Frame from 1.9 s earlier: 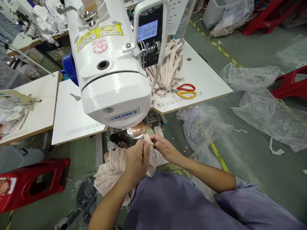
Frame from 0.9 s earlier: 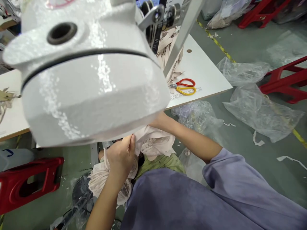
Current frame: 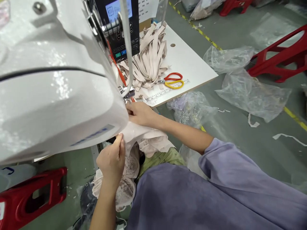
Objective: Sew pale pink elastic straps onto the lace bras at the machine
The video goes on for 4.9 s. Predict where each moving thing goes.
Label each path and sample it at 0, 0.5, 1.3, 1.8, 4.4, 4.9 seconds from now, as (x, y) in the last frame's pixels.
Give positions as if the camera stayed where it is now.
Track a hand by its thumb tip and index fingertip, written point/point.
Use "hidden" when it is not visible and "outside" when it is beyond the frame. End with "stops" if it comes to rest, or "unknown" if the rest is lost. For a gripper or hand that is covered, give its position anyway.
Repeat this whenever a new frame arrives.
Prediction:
pale pink lace bra with straps: (143, 139) (144, 144) (147, 150) (157, 159) (139, 151) (138, 153)
left hand: (121, 141)/(119, 135) (124, 140)/(124, 134) (123, 156)/(128, 152) (151, 152)/(153, 150) (127, 138)/(131, 134) (126, 137)/(130, 133)
right hand: (122, 115)/(122, 114) (147, 133)/(146, 127) (159, 147)/(157, 141) (159, 165)/(162, 160) unknown

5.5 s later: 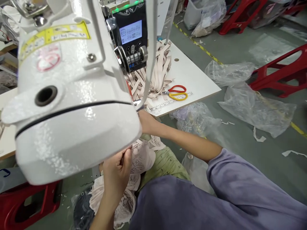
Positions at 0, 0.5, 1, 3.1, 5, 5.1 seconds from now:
pale pink lace bra with straps: (143, 155) (141, 151) (139, 150) (135, 153) (126, 182) (127, 175)
left hand: (128, 151)/(131, 148) (126, 153)/(129, 148) (125, 154)/(119, 146) (111, 148)/(118, 145) (72, 181)/(81, 181) (104, 172)/(108, 173)

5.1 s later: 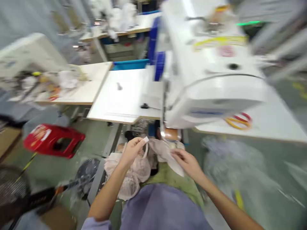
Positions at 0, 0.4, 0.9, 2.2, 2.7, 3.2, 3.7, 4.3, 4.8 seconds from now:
pale pink lace bra with straps: (162, 152) (179, 152) (179, 153) (174, 146) (166, 147) (163, 144) (164, 145) (167, 146) (167, 146)
left hand: (145, 139)/(144, 143) (175, 155)/(173, 158) (175, 157)/(173, 159) (165, 148)/(166, 146) (175, 154)/(172, 157) (170, 147)/(168, 145) (172, 149)/(170, 143) (175, 153)/(173, 148) (175, 152)/(173, 152)

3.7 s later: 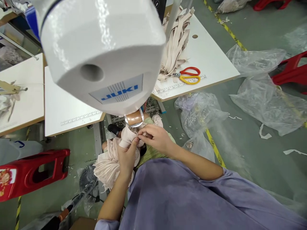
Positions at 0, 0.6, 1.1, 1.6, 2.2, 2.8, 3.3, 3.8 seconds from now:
pale pink lace bra with straps: (130, 137) (134, 136) (134, 136) (135, 135) (138, 135) (138, 133) (136, 141) (129, 125)
left hand: (138, 138)/(136, 131) (143, 139)/(141, 134) (142, 139)/(142, 138) (144, 139)/(143, 137) (148, 140)/(147, 139) (146, 135)/(142, 138) (104, 150)/(117, 128) (135, 138)/(134, 125)
right hand: (140, 135)/(139, 136) (144, 139)/(144, 140) (144, 137)/(145, 140) (152, 136)/(149, 132) (151, 139)/(148, 136) (148, 137)/(146, 138) (145, 136)/(141, 136) unknown

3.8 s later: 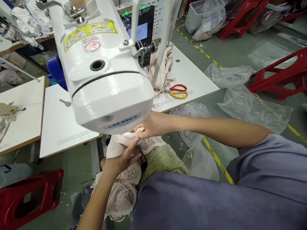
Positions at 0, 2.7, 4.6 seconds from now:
pale pink lace bra with straps: (130, 141) (135, 142) (142, 149)
left hand: (136, 155)/(134, 141) (137, 145)/(131, 131) (144, 149)/(145, 158)

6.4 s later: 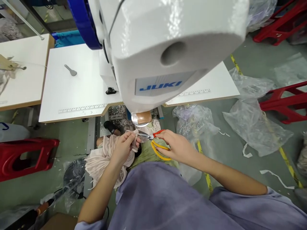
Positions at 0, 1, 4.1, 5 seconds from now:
pale pink lace bra with straps: (138, 137) (137, 136) (141, 124) (140, 123)
red and yellow scissors: (156, 142) (152, 142) (197, 83) (197, 83)
left hand: (137, 133)/(138, 139) (134, 133)/(135, 141) (139, 133)/(135, 116) (142, 131)/(138, 114)
right hand: (158, 146)/(155, 137) (152, 146)/(149, 137) (143, 97)/(142, 97) (155, 111)/(155, 111)

